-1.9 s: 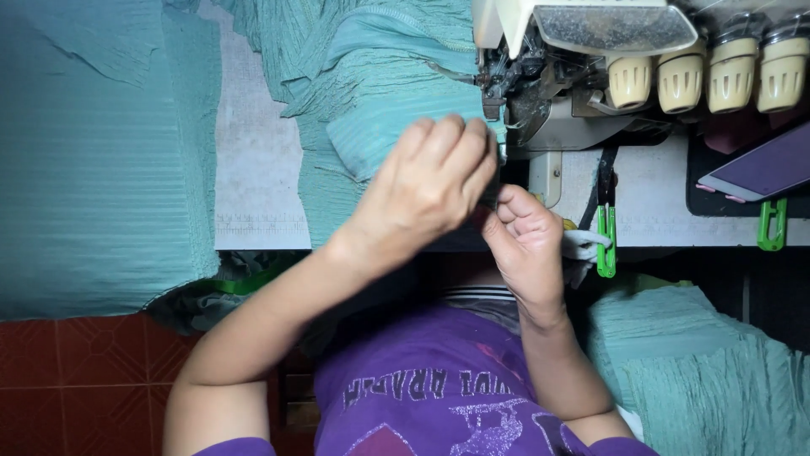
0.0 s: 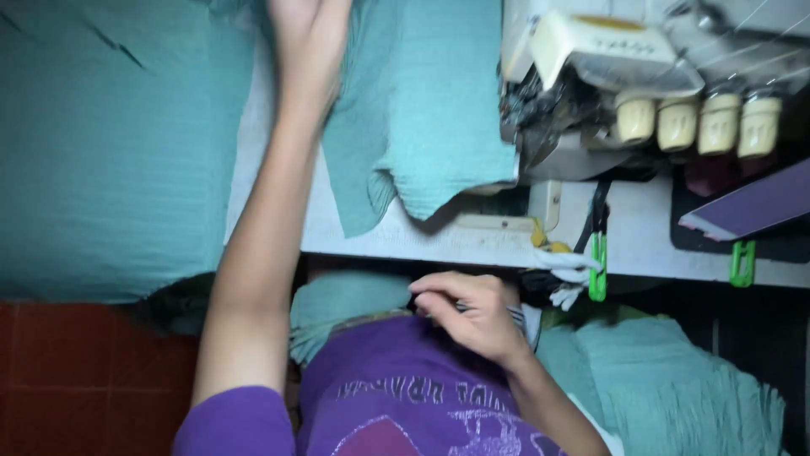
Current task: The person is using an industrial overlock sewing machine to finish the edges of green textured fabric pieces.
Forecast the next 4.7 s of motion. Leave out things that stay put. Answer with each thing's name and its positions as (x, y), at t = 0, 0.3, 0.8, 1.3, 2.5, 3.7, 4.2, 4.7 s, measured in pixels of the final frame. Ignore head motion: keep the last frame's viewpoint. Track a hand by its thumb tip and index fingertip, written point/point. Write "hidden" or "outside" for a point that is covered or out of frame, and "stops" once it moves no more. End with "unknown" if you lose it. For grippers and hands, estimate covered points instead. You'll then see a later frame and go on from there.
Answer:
green crinkled fabric panel: hidden (429, 166) (429, 166) (429, 166) (427, 51) (438, 50) (424, 36) (430, 32)
small green fabric strip: (354, 298) (358, 296) (357, 301) (374, 300) (474, 164) (485, 159) (486, 153) (422, 117)
right hand: (422, 289)/(416, 282) (389, 299)/(385, 283) (375, 317)/(377, 288) (393, 299)/(391, 294) (572, 182)/(559, 170) (551, 183)/(506, 167) (560, 182)/(510, 155) (473, 265)/(452, 250)

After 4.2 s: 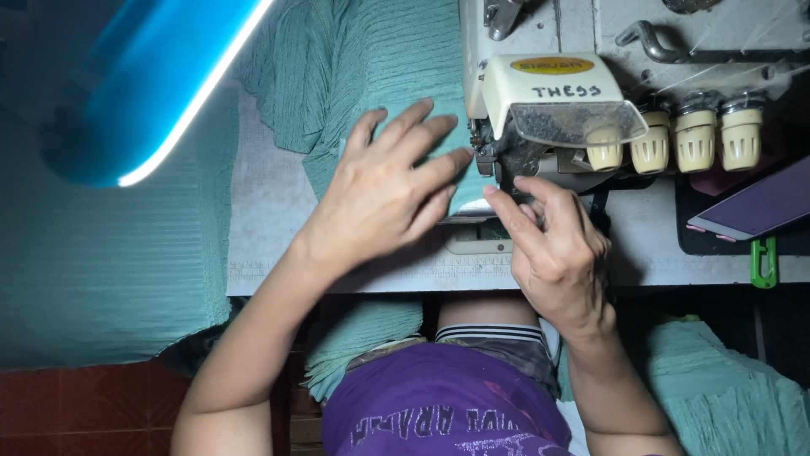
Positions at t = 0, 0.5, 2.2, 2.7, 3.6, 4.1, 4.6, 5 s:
green crinkled fabric panel: (114, 241) (114, 241) (34, 118) (390, 266) (386, 250) stops
small green fabric strip: (462, 190) (393, 162) (397, 181) hidden hidden hidden hidden hidden
small green fabric strip: (364, 327) (364, 327) (364, 327) (364, 327) (364, 327) (352, 328) (355, 326) (429, 350)
left hand: (451, 187)/(461, 153) (392, 100)/(386, 42) outside (404, 158)/(378, 146) (361, 363)/(350, 360) (345, 350)/(331, 350) (353, 345)/(341, 343) (406, 332)/(408, 308)
right hand: (543, 209)/(488, 188) (466, 297)/(441, 286) (205, 82)/(219, 112) (421, 291)/(400, 270) (431, 322)/(429, 318) (381, 344)/(385, 338) (371, 351)/(373, 339) (461, 325)/(412, 329)

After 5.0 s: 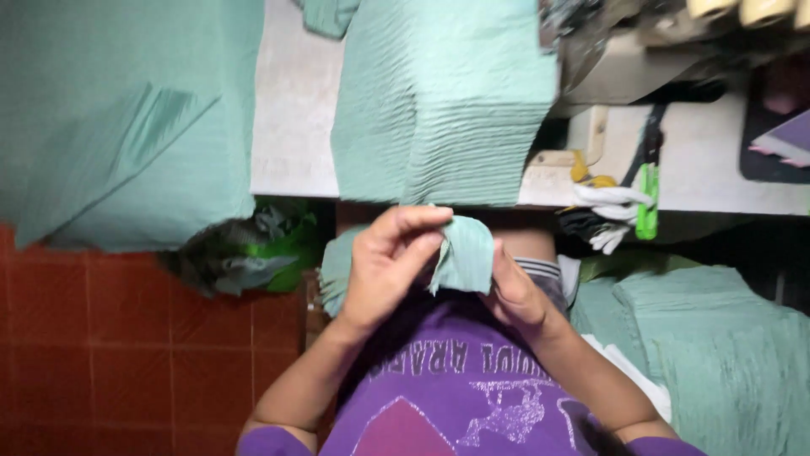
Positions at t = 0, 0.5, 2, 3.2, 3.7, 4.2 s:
green crinkled fabric panel: (437, 108) (437, 108) (477, 138) (477, 127) (489, 131) (490, 120)
small green fabric strip: (463, 253) (475, 56) (559, 30) outside outside outside
left hand: (441, 235)/(445, 210) (328, 113)/(230, 99) (524, 57)/(491, 64) (527, 18)/(506, 17) (516, 91)/(510, 78) (516, 54)/(498, 54)
right hand: (496, 235)/(443, 238) (549, 102)/(550, 86) (497, 161)/(495, 138) (504, 165)/(507, 137) (502, 169)/(502, 144) (501, 173)/(502, 144)

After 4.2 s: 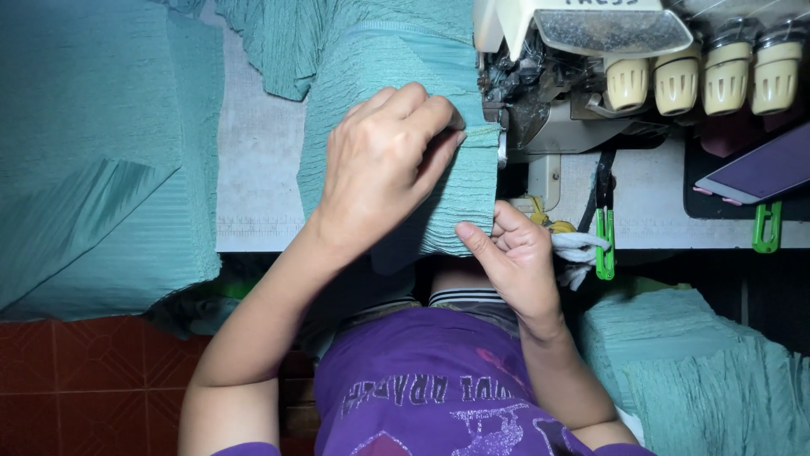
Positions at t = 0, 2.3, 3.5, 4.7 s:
green crinkled fabric panel: (443, 184) hidden (406, 99) (409, 33)
small green fabric strip: (356, 293) (356, 293) (393, 297) (469, 140)
right hand: (459, 227)/(459, 199) (408, 293)/(402, 291) (447, 286)/(427, 278) (557, 163)/(544, 147)

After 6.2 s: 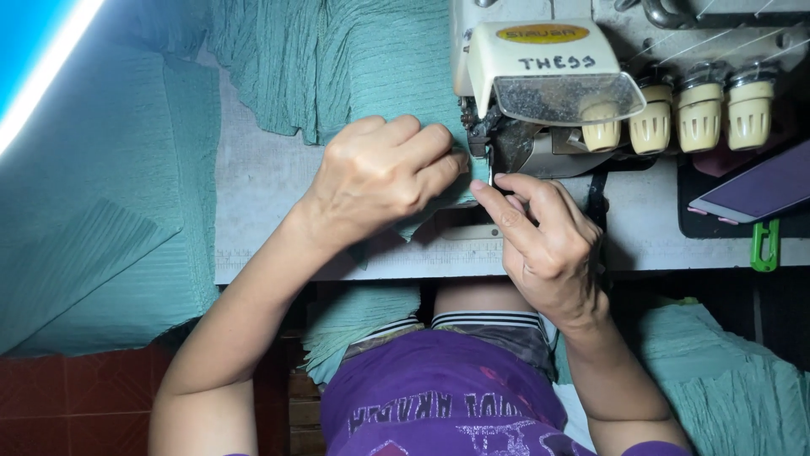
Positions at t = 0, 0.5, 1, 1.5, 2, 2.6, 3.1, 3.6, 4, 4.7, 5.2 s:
green crinkled fabric panel: (392, 76) (392, 63) (403, 50) (394, 56) (385, 62) (385, 62) (385, 62) hidden hidden hidden hidden
green crinkled fabric panel: (101, 203) (101, 203) (101, 203) (101, 203) (66, 229) (173, 211) (406, 228) (403, 211) (388, 224) stops
small green fabric strip: (449, 190) (454, 186) (409, 149) (397, 151) (382, 152) (382, 152) hidden hidden hidden hidden hidden
small green fabric strip: (361, 310) (361, 310) (361, 310) (361, 310) (361, 310) (361, 310) (361, 310) (361, 310) (359, 310) (357, 304) (365, 330)
left hand: (458, 140)/(443, 165) (468, 160)/(448, 151) (436, 116)/(439, 66) unknown
right hand: (523, 194)/(476, 186) (524, 194)/(477, 181) (520, 204)/(484, 191) (427, 315)/(398, 307) (334, 345)/(303, 346) (153, 123)/(132, 116) (439, 265)/(422, 236) (440, 298)/(441, 305) (389, 326)/(386, 322) (373, 319)/(376, 320) (407, 299)/(366, 275)

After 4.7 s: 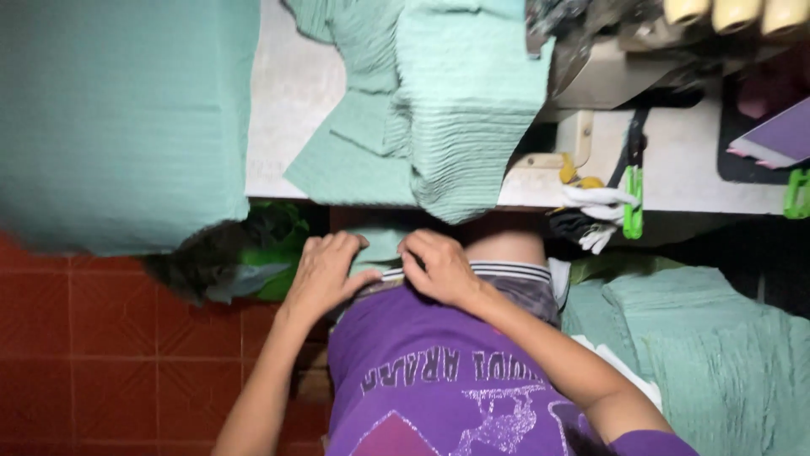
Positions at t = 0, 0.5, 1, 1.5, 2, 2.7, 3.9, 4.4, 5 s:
green crinkled fabric panel: (424, 139) (424, 139) (424, 139) (424, 139) (457, 145) (456, 152) (451, 152) (401, 127) (400, 129)
small green fabric strip: (380, 247) (399, 257) (398, 60) (530, 102) (519, 82) (515, 85) (487, 40) (465, 40) (457, 21)
left hand: (374, 269)/(364, 250) (373, 243)/(386, 187) (393, 105)/(342, 3) (530, 121)/(565, 63) (529, 27)/(505, 37) (518, 30)/(485, 44) (502, 69)/(484, 69) (526, 74)/(522, 74) (526, 71)/(532, 63)
right hand: (400, 254)/(403, 256) (454, 208)/(409, 192) (528, 131)/(534, 111) (524, 92)/(520, 104) (493, 163)/(515, 154) (497, 165)/(496, 143) (501, 159)/(501, 141) (498, 168)/(497, 161) (496, 179)/(508, 169)

